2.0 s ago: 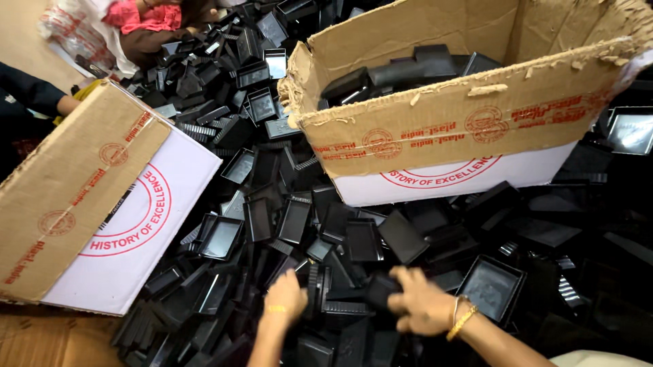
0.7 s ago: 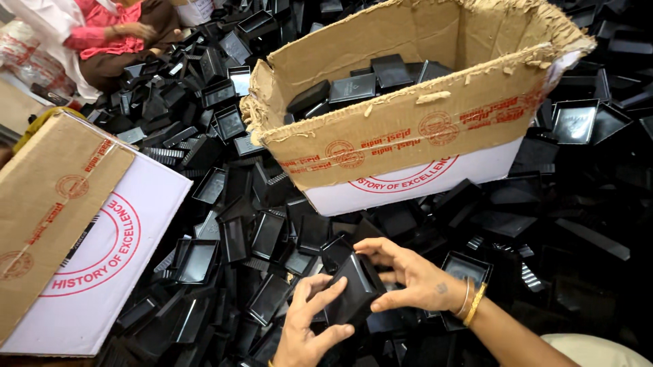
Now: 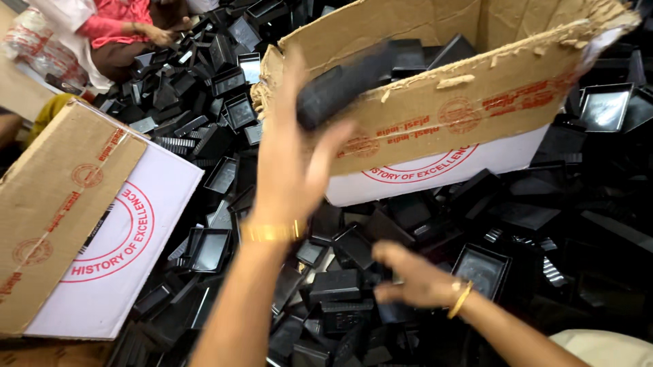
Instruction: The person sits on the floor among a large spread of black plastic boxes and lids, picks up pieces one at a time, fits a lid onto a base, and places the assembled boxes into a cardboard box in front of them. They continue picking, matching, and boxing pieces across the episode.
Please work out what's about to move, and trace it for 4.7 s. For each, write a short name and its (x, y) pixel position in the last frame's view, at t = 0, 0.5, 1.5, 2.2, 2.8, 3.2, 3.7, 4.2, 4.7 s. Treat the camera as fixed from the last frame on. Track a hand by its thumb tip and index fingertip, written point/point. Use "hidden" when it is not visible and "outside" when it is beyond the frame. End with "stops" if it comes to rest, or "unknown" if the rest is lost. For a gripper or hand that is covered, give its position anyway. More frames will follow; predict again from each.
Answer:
black plastic box base: (344, 88) (416, 61) hidden hidden hidden hidden hidden hidden hidden
black plastic lid: (342, 82) (416, 58) hidden hidden hidden hidden hidden hidden hidden
black plastic box base: hidden hidden (389, 256) (393, 261) (392, 261) (399, 252) (399, 262) (388, 272) (378, 250)
black plastic lid: hidden hidden hidden hidden (272, 256) (366, 264) (368, 279) (377, 272) (376, 248)
left hand: (332, 137)/(306, 104) (287, 292)/(271, 269) (271, 311)/(269, 295) (273, 254)/(258, 252) (293, 262)/(267, 258) (376, 294)/(361, 256) (388, 312)/(374, 275) (403, 314)/(383, 264) (365, 273)/(345, 249)
right hand: (388, 300)/(381, 263) (396, 302)/(385, 271) (390, 271)/(391, 232) (394, 281)/(391, 238) (393, 282)/(389, 230) (395, 286)/(381, 224) (403, 306)/(380, 235) (399, 282)/(385, 224) (396, 256)/(386, 234)

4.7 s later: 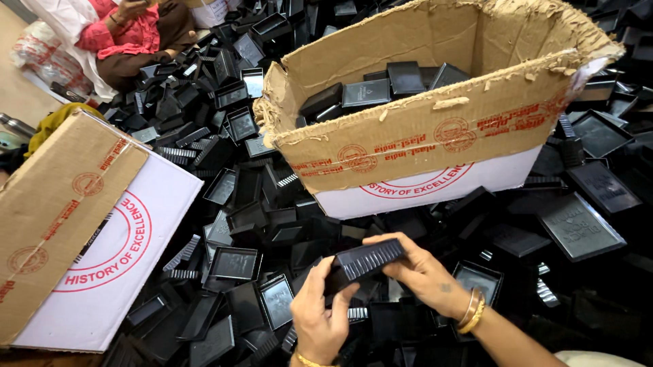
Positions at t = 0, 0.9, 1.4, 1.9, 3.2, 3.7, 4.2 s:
black plastic box base: (367, 262) (423, 43) (461, 70) (461, 70) (461, 70) hidden hidden
black plastic lid: (365, 260) (423, 41) (461, 68) (461, 68) (461, 68) hidden hidden
black plastic box base: hidden (366, 284) (365, 285) (363, 280) (366, 280) (383, 57) (352, 88)
black plastic lid: hidden hidden hidden (297, 276) (364, 274) (384, 54) (352, 84)
left hand: (353, 284)/(334, 260) (281, 232)/(278, 231) (296, 269)/(288, 270) (293, 287)/(286, 282) (349, 300)/(339, 275) (252, 268)/(241, 270) (272, 288)/(266, 276)
right hand: (385, 268)/(376, 247) (365, 312)/(373, 298) (364, 314)/(374, 279) (376, 302)/(365, 246) (385, 277)/(378, 258) (399, 124)/(411, 81) (332, 303)/(332, 275)

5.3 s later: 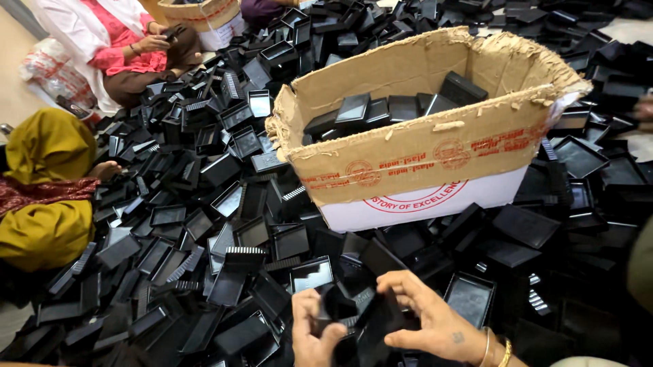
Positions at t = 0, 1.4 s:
black plastic box base: (380, 321) (356, 108)
black plastic lid: (333, 309) (356, 103)
left hand: (350, 331)/(330, 311) (326, 180)/(297, 140)
right hand: (389, 344)/(381, 293) (351, 315)/(354, 273)

